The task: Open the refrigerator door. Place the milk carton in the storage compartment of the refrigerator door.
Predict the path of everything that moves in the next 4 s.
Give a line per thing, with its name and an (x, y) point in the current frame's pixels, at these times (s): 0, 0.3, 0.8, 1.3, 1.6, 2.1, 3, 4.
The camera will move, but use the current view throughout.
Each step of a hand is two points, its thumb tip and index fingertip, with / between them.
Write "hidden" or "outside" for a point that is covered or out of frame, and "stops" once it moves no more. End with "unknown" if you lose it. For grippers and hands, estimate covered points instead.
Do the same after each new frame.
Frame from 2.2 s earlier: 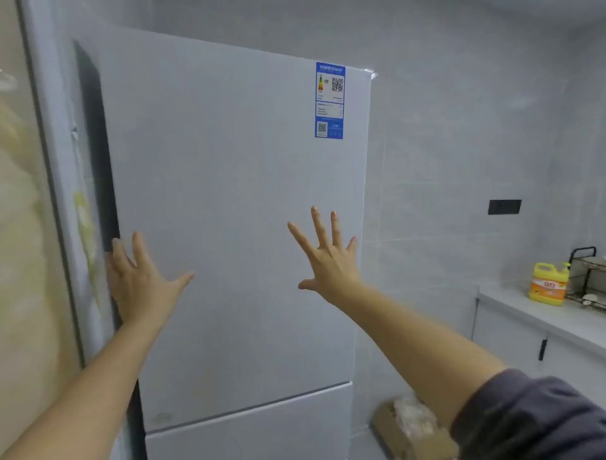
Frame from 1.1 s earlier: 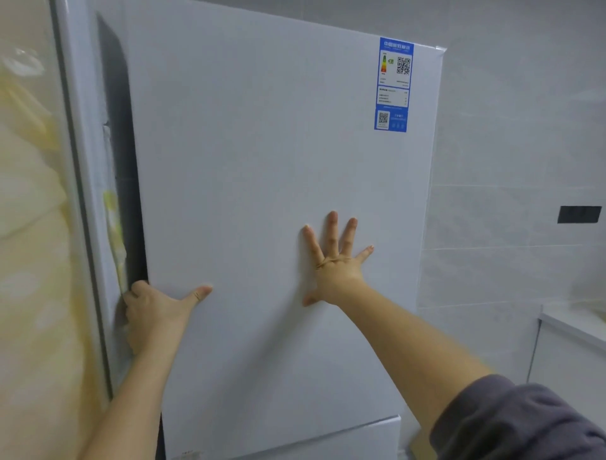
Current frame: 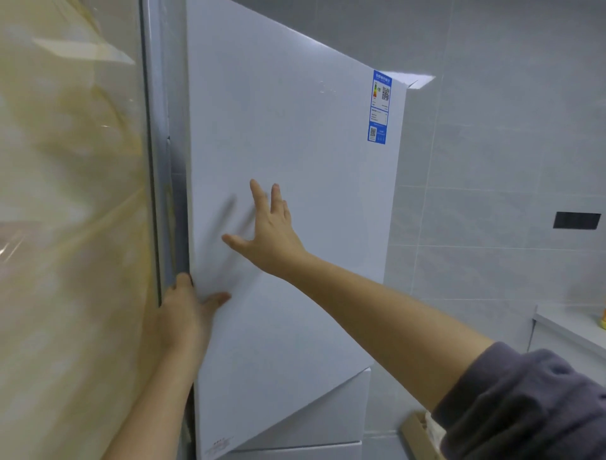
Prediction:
white upper refrigerator door: (289, 223) (301, 225) (333, 244) (351, 246) (368, 249) (444, 263) (479, 257) (485, 255)
left hand: (227, 291)/(193, 292) (245, 304)/(210, 311) (276, 346)/(256, 370) (280, 352)/(285, 332) (303, 366)/(306, 364) (381, 402)/(383, 387) (404, 347)/(397, 314) (445, 342)/(425, 340)
right hand: (226, 233)/(257, 179) (209, 235)/(262, 177) (271, 262)/(320, 190) (330, 270)/(373, 194) (376, 276)/(411, 204) (455, 278)/(524, 225) outside outside

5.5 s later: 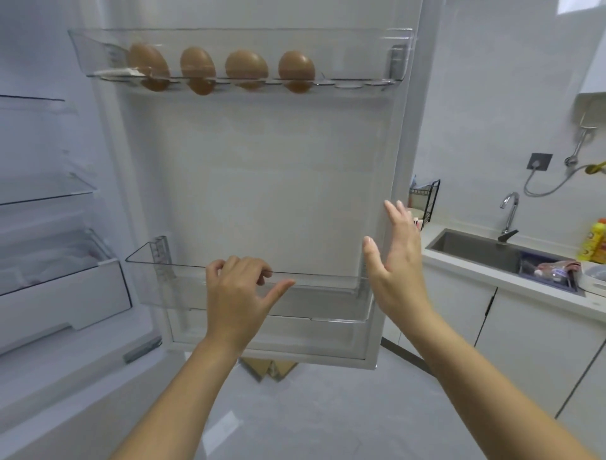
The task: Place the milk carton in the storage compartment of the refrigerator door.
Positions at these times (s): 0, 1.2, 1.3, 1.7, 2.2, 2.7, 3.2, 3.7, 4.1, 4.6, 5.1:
white upper refrigerator door: (265, 180) (271, 189) (269, 196) (269, 196) (269, 196) hidden hidden hidden hidden hidden hidden
left hand: (291, 276)/(269, 278) (232, 270)/(223, 274) (230, 271)/(224, 266) (317, 323)/(307, 309) outside unknown
right hand: (369, 239)/(384, 204) (297, 281)/(308, 280) (300, 290)/(313, 272) (394, 375)/(417, 335) outside unknown

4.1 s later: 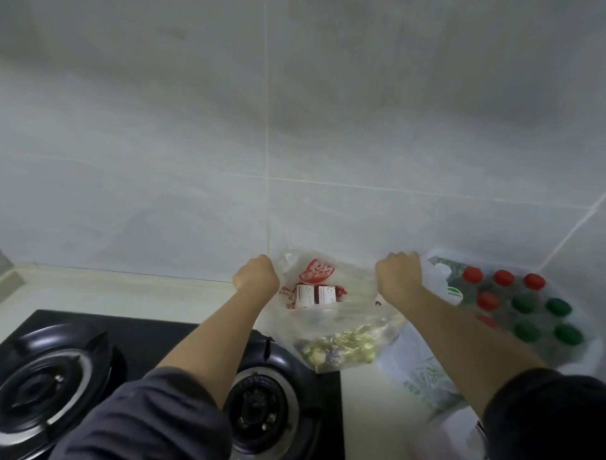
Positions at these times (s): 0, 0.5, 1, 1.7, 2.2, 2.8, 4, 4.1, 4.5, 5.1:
clear plastic bag with red logo: (331, 313) (336, 301) (413, 331) outside outside outside outside outside outside outside
white and green milk carton: (304, 296) (304, 296) (304, 296) (304, 296) (304, 296) (304, 296) (304, 296) (304, 296) outside outside
white and green milk carton: (327, 295) (327, 295) (327, 295) (327, 295) (327, 295) (327, 295) (327, 295) (327, 295) outside outside
left hand: (263, 280)/(261, 271) (281, 261)/(289, 264) (302, 240)/(329, 237) outside outside outside outside outside outside outside
right hand: (385, 283)/(384, 270) (394, 233)/(390, 233) (493, 190)/(476, 202) outside outside outside outside outside outside outside

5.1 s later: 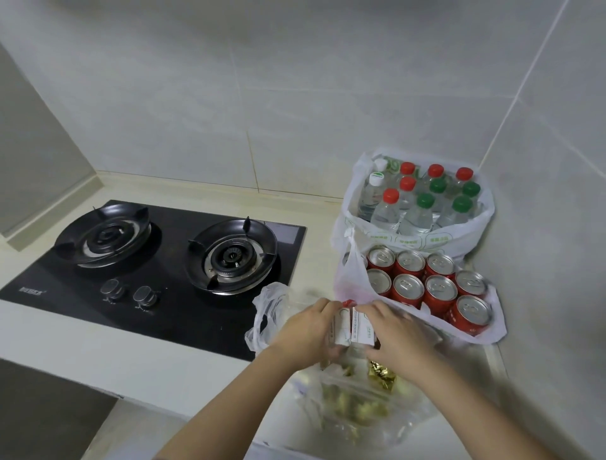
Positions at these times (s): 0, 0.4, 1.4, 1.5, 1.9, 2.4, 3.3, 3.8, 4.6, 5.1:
white and green milk carton: (341, 327) (335, 321) outside outside outside hidden hidden hidden hidden hidden
white and green milk carton: (363, 327) (361, 324) (44, 385) outside outside outside hidden hidden hidden hidden
left hand: (346, 344)/(342, 302) (343, 340)/(337, 302) outside outside outside unknown
right hand: (358, 343)/(354, 302) (356, 342)/(355, 297) (96, 340)/(79, 330) (49, 345)/(30, 338) outside outside unknown

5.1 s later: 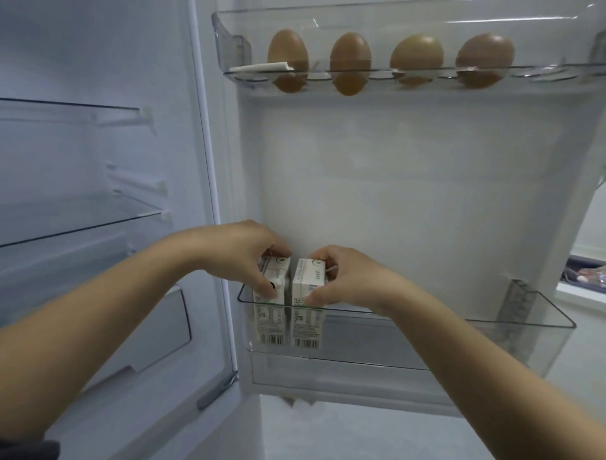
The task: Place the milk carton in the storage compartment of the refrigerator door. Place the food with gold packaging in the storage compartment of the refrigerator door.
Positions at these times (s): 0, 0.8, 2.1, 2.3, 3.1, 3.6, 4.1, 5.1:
left hand: (277, 295)/(287, 267) (290, 289)/(293, 250) outside outside unknown
right hand: (306, 304)/(305, 266) (302, 294)/(311, 246) outside unknown

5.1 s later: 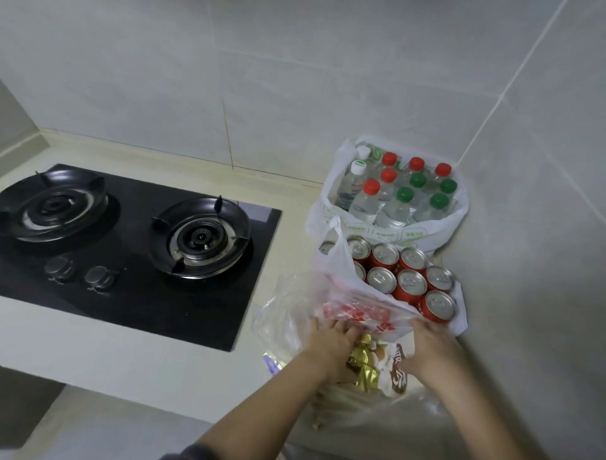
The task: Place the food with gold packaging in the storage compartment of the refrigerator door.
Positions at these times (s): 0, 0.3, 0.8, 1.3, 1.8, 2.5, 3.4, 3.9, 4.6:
gold foil food packet: (363, 360) (363, 360) (362, 372) (362, 358) (269, 307) outside hidden hidden hidden
white and brown coconut snack packet: (396, 365) (395, 365) (389, 358) (390, 336) (326, 304) (145, 320) outside hidden hidden
left hand: (357, 375)/(360, 322) (363, 379)/(362, 326) (344, 365)/(375, 330) (344, 359)/(352, 317) (288, 328)/(264, 322) (12, 444)/(40, 419) unknown
right hand: (399, 359)/(406, 330) (404, 353)/(409, 340) (399, 332)/(396, 335) (390, 315)/(402, 320) (323, 270)/(342, 277) (123, 266)/(142, 275) outside unknown

